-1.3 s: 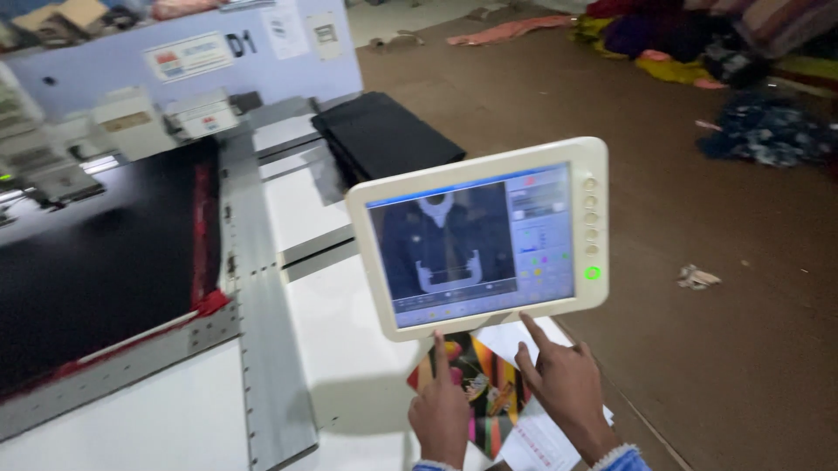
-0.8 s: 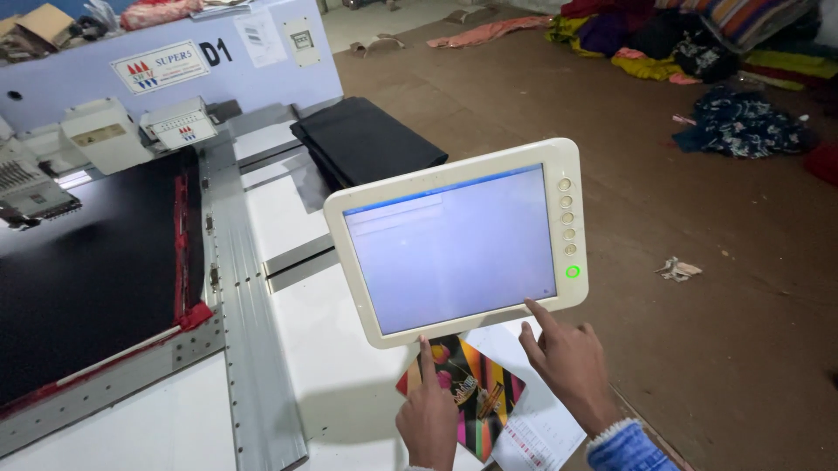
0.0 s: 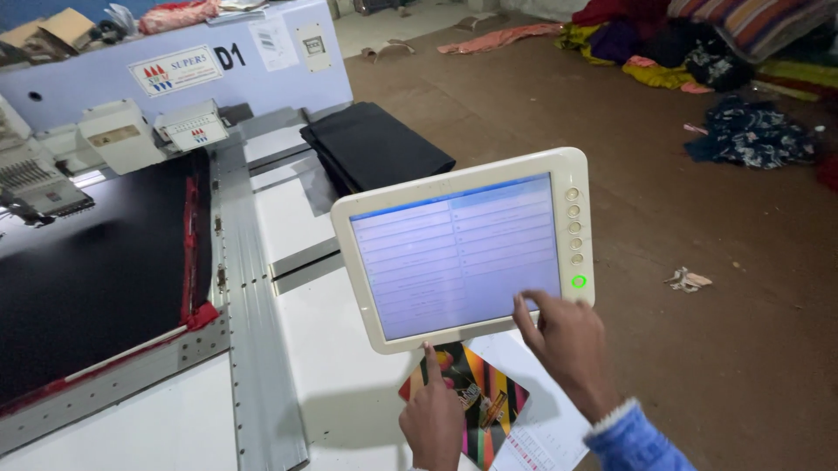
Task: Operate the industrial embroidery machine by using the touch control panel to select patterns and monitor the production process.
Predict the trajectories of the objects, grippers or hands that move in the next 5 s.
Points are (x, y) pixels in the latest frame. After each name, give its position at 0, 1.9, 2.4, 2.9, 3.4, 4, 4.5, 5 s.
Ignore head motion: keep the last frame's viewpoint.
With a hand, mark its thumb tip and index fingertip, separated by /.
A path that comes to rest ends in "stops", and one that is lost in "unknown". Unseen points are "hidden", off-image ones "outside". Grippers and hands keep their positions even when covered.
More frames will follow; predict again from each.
right hand: (517, 300)/(521, 296) (355, 454)/(341, 415) outside/(335, 454) outside/(357, 445) outside outside outside outside

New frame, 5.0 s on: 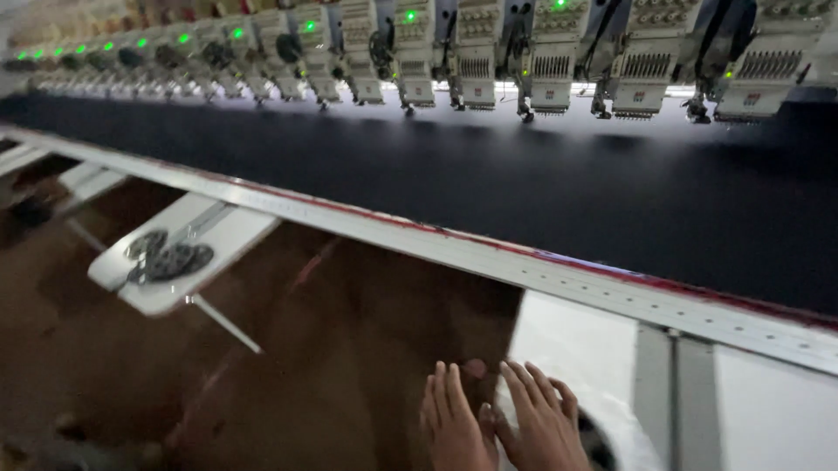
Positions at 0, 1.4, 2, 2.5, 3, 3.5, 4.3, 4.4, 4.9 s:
left hand: (488, 406)/(450, 367) (563, 219)/(561, 190) (541, 205)/(533, 180) (518, 235)/(505, 214) (490, 247)/(477, 223) (524, 257)/(510, 226) (531, 273)/(514, 237) (533, 279)/(519, 242) (603, 340)/(596, 289)
right hand: (492, 407)/(503, 364) (572, 224)/(590, 204) (544, 200)/(561, 189) (522, 232)/(530, 214) (501, 244)/(504, 225) (537, 260)/(542, 235) (542, 278)/(551, 249) (543, 289)/(556, 258) (616, 351)/(646, 321)

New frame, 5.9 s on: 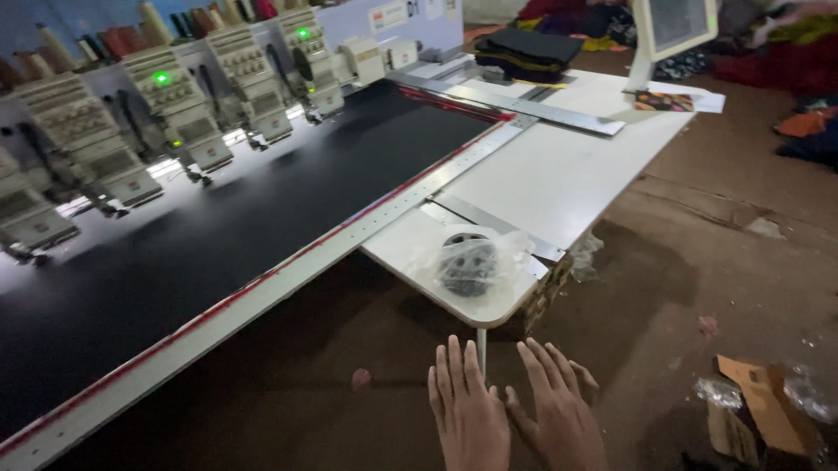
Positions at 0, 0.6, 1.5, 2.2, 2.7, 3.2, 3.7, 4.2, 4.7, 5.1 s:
left hand: (494, 391)/(469, 343) (517, 380)/(497, 332) (509, 385)/(490, 337) (505, 389)/(488, 341) (505, 392)/(486, 343) (506, 391)/(486, 343) (506, 391)/(488, 344) (509, 390)/(492, 344) (513, 350)/(503, 309) (534, 296)/(518, 249)
right hand: (511, 390)/(519, 345) (533, 385)/(549, 343) (525, 389)/(542, 347) (519, 395)/(539, 352) (517, 395)/(537, 353) (520, 397)/(540, 355) (519, 396)/(540, 355) (523, 395)/(543, 355) (553, 361)/(577, 317) (578, 332)/(609, 284)

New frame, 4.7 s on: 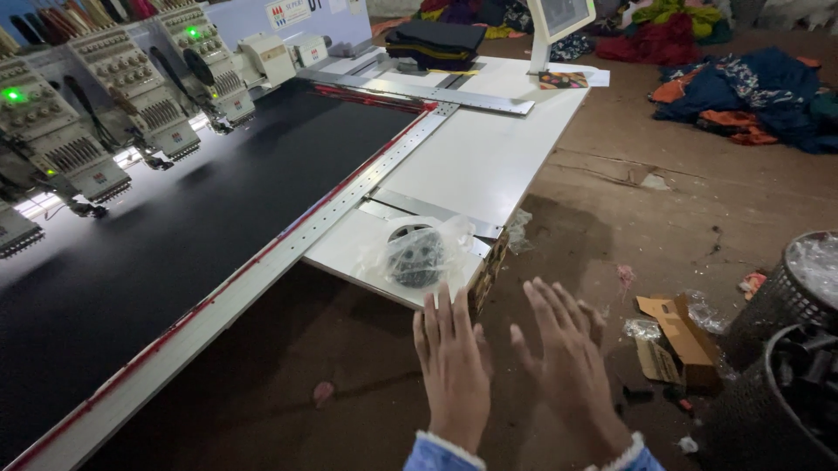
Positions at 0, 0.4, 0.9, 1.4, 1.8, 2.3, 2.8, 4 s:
left hand: (477, 327)/(462, 290) (489, 272)/(467, 229) (514, 284)/(482, 241) (513, 291)/(478, 249) (508, 289)/(474, 248) (510, 283)/(476, 244) (511, 277)/(478, 241) (505, 275)/(471, 238)
right hand: (515, 330)/(529, 284) (534, 297)/(553, 248) (529, 306)/(549, 259) (521, 309)/(536, 264) (518, 305)/(530, 261) (518, 301)/(531, 255) (520, 293)/(531, 251) (514, 289)/(522, 246)

